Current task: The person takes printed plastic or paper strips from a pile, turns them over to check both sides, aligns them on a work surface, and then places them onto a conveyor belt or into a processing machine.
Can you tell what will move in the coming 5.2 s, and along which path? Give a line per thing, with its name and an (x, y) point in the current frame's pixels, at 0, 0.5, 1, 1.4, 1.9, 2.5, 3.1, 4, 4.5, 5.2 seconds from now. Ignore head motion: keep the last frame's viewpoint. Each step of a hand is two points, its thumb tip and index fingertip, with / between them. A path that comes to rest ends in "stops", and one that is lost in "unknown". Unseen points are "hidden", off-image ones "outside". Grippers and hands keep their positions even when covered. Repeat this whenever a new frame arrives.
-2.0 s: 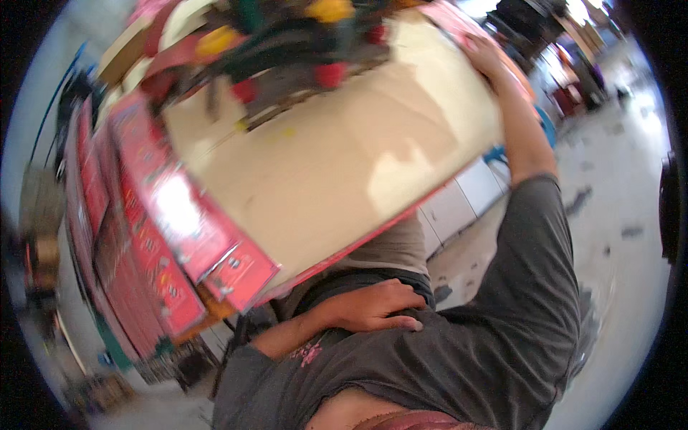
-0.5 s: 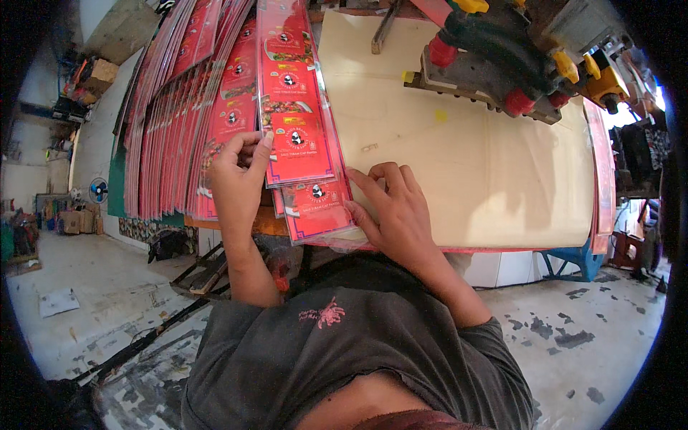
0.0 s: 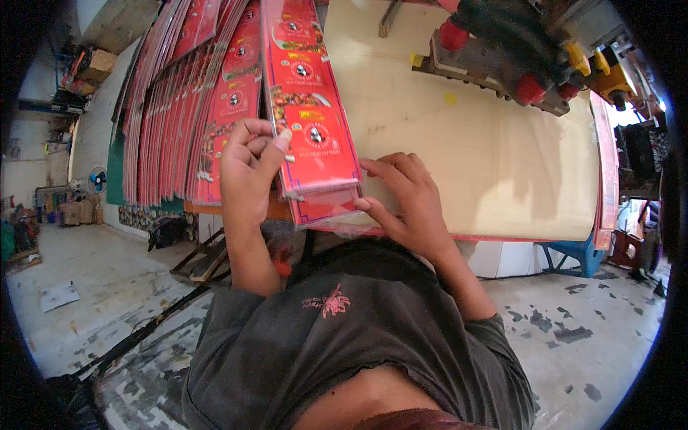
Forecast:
red printed strip in clear sleeve: (303, 81) (354, 112) (418, 110) (410, 124) (413, 125) (436, 147) (525, 152) (542, 211) (504, 187) (490, 183)
left hand: (286, 137)/(276, 128) (362, 198)/(354, 149) (386, 166)/(381, 124) (412, 182)/(416, 156) (421, 202)/(433, 180) (435, 217)/(442, 211) (434, 246)/(447, 231) (419, 227)/(428, 191) (414, 239)/(436, 200) (356, 172)/(365, 139)
right hand: (365, 199)/(370, 161) (449, 207)/(432, 172) (506, 250)/(504, 216) (508, 260)/(507, 243) (510, 254)/(511, 245) (511, 260)/(513, 246) (550, 261)/(543, 252) (592, 241)/(588, 235) (558, 220)/(545, 233) (527, 176)/(534, 167)

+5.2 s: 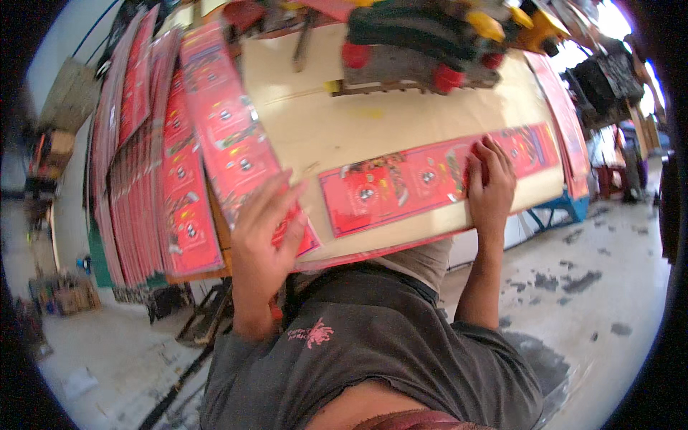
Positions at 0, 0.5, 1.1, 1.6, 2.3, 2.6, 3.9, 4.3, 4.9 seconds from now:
red printed strip in clear sleeve: (233, 140) (233, 140) (230, 152) (228, 144) (227, 151) (230, 156) (199, 167) (187, 198) (171, 196)
left hand: (300, 215)/(298, 183) (256, 208)/(229, 173) (197, 229)/(181, 207) (203, 224)/(187, 199) (219, 210)/(194, 178) (217, 211)/(197, 178) (189, 212)/(181, 183) (169, 211)/(174, 184) (165, 206)/(165, 186)
right hand: (476, 158)/(481, 146) (473, 154)/(477, 148) (304, 283)/(276, 251) (283, 270)/(253, 248) (279, 298)/(244, 280) (293, 322)/(263, 293) (346, 270)/(333, 259) (338, 291)/(317, 264) (319, 297)/(308, 278)

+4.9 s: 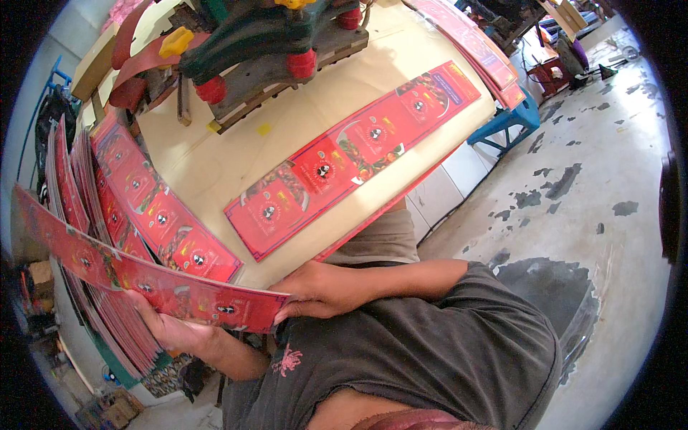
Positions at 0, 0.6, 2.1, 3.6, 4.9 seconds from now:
red printed strip in clear sleeve: (353, 153) (353, 153) (424, 126) (456, 25) (467, 39)
red printed strip in clear sleeve: (134, 282) (136, 285) (130, 283) (121, 291) (347, 271)
left hand: (131, 292)/(127, 275) (130, 296)/(128, 270) (127, 298)/(119, 284) (132, 310)/(125, 295) (332, 279)/(331, 264)
right hand: (282, 319)/(266, 306) (291, 306)/(276, 294) (506, 154)/(518, 110) (476, 44)/(490, 35) (366, 285)/(364, 255)

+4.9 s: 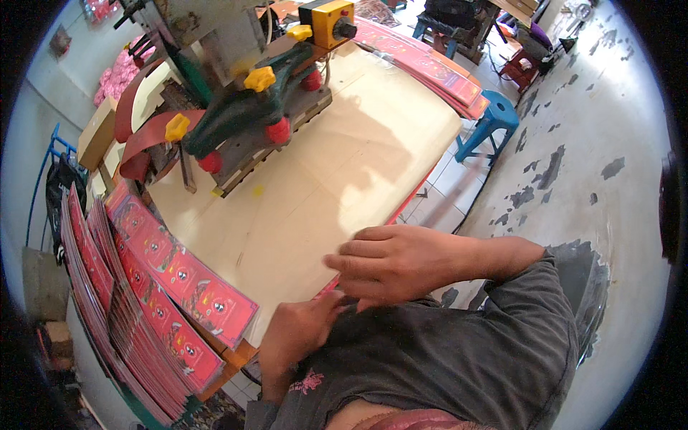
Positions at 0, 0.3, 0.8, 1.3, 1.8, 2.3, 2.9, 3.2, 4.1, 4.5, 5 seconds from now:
red printed strip in clear sleeve: (349, 298) (381, 274) (367, 232) (374, 216) (378, 219) (377, 220) (373, 224) stops
left hand: (340, 308)/(336, 296) (324, 296)/(320, 289) (292, 278)/(289, 262) stops
right hand: (365, 305)/(358, 280) (383, 282)/(380, 264) (396, 223)/(375, 203) (384, 203)/(379, 179) (383, 206)/(376, 184) (381, 207)/(375, 186) stops

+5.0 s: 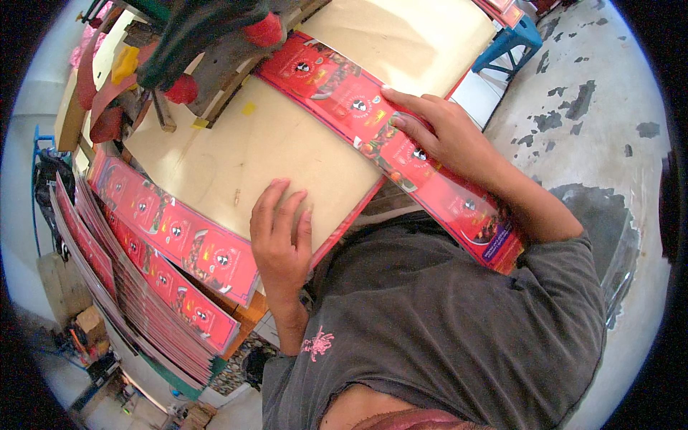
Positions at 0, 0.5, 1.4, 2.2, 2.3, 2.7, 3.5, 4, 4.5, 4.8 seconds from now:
left hand: (305, 212)/(302, 194) (307, 213)/(302, 193) (305, 212)/(303, 195) (304, 213)/(303, 194) (304, 213)/(303, 194) (304, 213)/(304, 194) (310, 213)/(292, 178) (313, 213)/(298, 179) stops

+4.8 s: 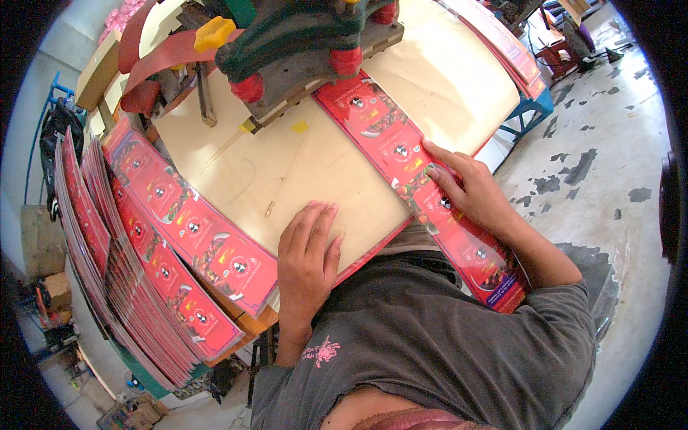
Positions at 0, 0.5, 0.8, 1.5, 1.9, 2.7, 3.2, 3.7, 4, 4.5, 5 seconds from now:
red printed strip in clear sleeve: (427, 183) (426, 182) (430, 181) (432, 183) (423, 208) (436, 205) (469, 220) (553, 85) (518, 61) (486, 24) (477, 21)
thin clear plastic offcut: hidden hidden hidden hidden hidden (315, 225) (347, 302) (311, 309) hidden hidden hidden
left hand: (339, 239)/(334, 207) (339, 238)/(335, 206) (340, 237)/(335, 207) (321, 234)/(305, 219) (307, 232)/(298, 235) (323, 268)/(325, 284) (300, 312)/(310, 325) (275, 356)/(286, 352) (342, 281)/(342, 276) (348, 271)/(345, 266) (360, 260)/(358, 254)
right hand: (436, 171)/(430, 142) (436, 171)/(430, 141) (440, 169)/(433, 139) (460, 184)/(446, 153) (466, 196)/(451, 159) (473, 149)/(474, 152) (495, 153)/(503, 155) (555, 93)/(539, 109) (534, 53)/(536, 62) (481, 18)/(485, 13) (467, 30)/(482, 19)

